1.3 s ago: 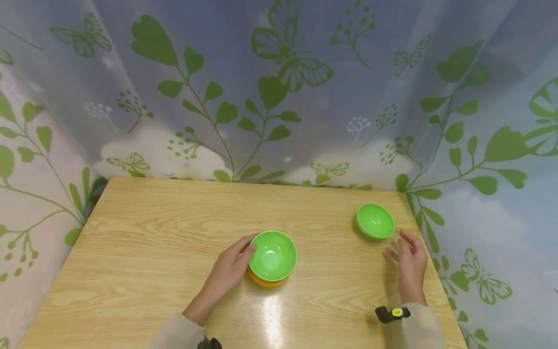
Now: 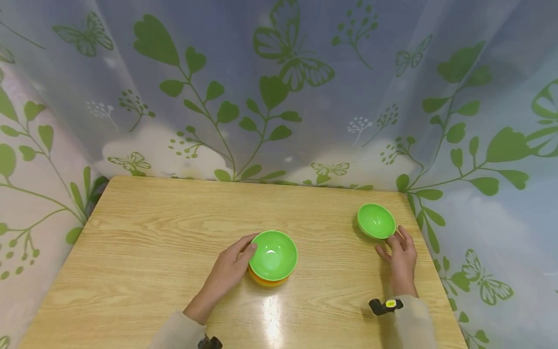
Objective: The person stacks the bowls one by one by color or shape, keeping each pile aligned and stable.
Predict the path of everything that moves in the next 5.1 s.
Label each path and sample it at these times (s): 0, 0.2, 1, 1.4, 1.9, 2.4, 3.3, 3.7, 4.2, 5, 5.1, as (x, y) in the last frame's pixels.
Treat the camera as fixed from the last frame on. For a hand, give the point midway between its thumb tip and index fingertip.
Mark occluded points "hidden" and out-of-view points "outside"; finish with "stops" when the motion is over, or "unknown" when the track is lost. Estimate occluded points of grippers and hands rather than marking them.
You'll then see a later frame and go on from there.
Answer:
green plastic bowl: (376, 221) (376, 221) (377, 221) (376, 221) (365, 218) (349, 215) (324, 213) (317, 214) (304, 219) (288, 239) (287, 240)
right hand: (390, 228) (390, 228) (387, 224) (387, 225) (377, 222) (362, 216) (339, 209) (332, 208) (322, 212) (304, 225) (303, 226)

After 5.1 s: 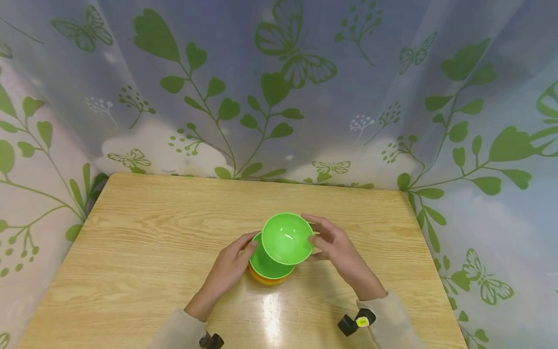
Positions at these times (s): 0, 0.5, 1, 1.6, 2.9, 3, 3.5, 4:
green plastic bowl: (288, 238) (285, 242) (282, 247) (279, 249) (275, 252) stops
right hand: (304, 224) (301, 226) (298, 228) (295, 231) (292, 234) stops

